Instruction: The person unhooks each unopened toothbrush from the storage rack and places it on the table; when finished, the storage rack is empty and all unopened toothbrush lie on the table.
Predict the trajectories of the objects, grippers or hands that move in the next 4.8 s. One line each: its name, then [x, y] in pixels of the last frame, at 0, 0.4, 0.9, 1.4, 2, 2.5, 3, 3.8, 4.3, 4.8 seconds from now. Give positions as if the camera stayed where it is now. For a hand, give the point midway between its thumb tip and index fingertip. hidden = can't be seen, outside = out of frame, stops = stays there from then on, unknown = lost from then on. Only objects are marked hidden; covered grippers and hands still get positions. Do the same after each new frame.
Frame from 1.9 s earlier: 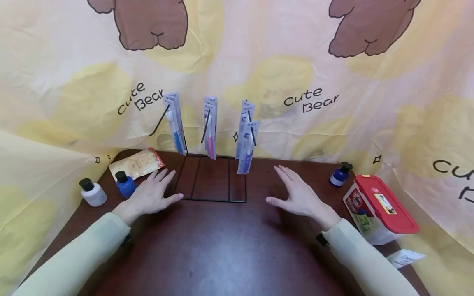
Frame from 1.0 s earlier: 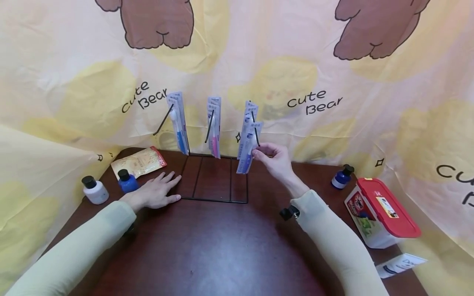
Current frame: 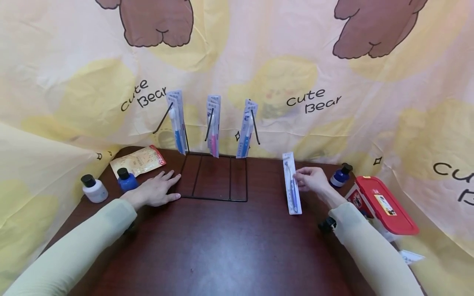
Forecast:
packaged purple toothbrush: [292, 183] [294, 192] [300, 200] stops
packaged blue toothbrush: [246, 130] [246, 130] [246, 130] [247, 129] [250, 130] [276, 157] [278, 186] [280, 192] stops
packaged purple toothbrush: hidden hidden hidden hidden hidden [244, 127] [244, 127] [244, 127] [240, 128] [255, 130]
right hand: [298, 174] [301, 185] [298, 171] [256, 125] [258, 123] [283, 142] [286, 172] [276, 150] [250, 118] [261, 118]

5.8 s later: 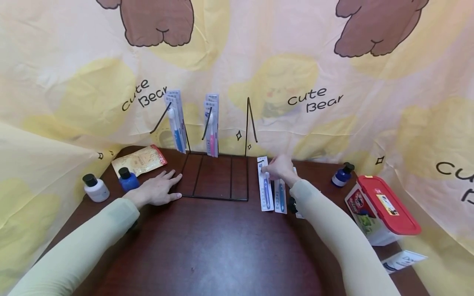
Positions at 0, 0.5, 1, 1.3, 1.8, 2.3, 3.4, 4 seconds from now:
packaged pink toothbrush: [212, 127] [212, 127] [212, 127] [211, 127] [212, 132] [240, 165] [310, 260] [311, 261]
right hand: [269, 172] [267, 169] [230, 140] [217, 122] [220, 121] [249, 152] [314, 236] [270, 182]

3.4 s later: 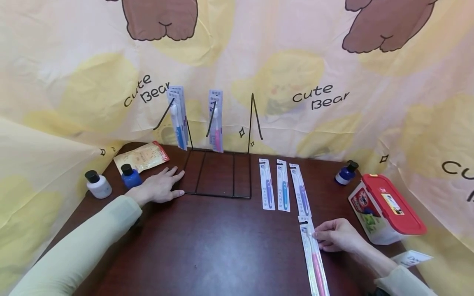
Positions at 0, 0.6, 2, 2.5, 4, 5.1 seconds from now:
packaged pink toothbrush: [216, 123] [216, 123] [234, 143] [276, 218] [293, 255] [293, 255]
packaged blue toothbrush: hidden hidden [216, 118] [216, 118] [216, 118] [224, 130]
right hand: [317, 235] [274, 180] [241, 129] [282, 196] [233, 148] [230, 123]

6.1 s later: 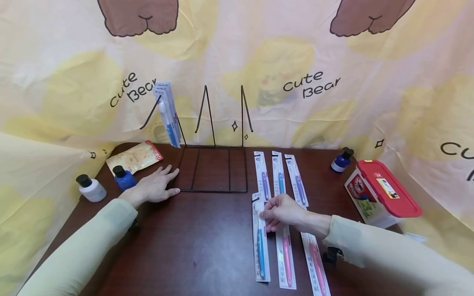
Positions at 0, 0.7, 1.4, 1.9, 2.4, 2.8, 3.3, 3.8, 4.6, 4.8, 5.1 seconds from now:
packaged blue toothbrush: [167, 118] [167, 118] [167, 118] [167, 118] [167, 118] [171, 115] [174, 123] [192, 159] [229, 244] stops
left hand: [183, 180] [183, 180] [182, 180] [182, 180] [179, 161] [172, 121] [177, 129] [194, 162] [233, 242] stops
right hand: [265, 218] [268, 219] [236, 174] [241, 176] stops

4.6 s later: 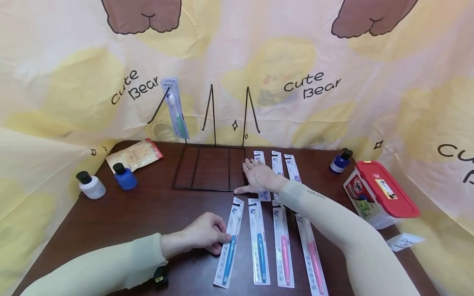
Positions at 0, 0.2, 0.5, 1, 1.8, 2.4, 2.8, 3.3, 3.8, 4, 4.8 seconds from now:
packaged green toothbrush: [176, 110] [176, 110] [176, 110] [176, 110] [180, 111] [197, 150] [206, 226] [208, 237] stops
left hand: [233, 240] [233, 242] [232, 244] [193, 153] [185, 121] [200, 157] [210, 228] [210, 241] [208, 241] [206, 233] [171, 110]

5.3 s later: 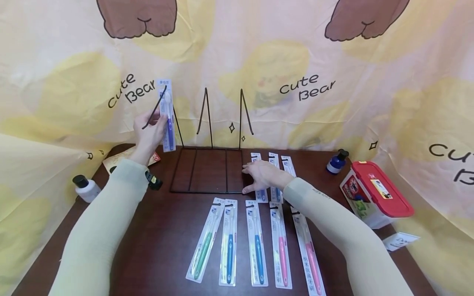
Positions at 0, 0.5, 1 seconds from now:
packaged purple toothbrush: [167, 116] [163, 134] [178, 189]
left hand: [168, 114] [167, 134] [184, 185]

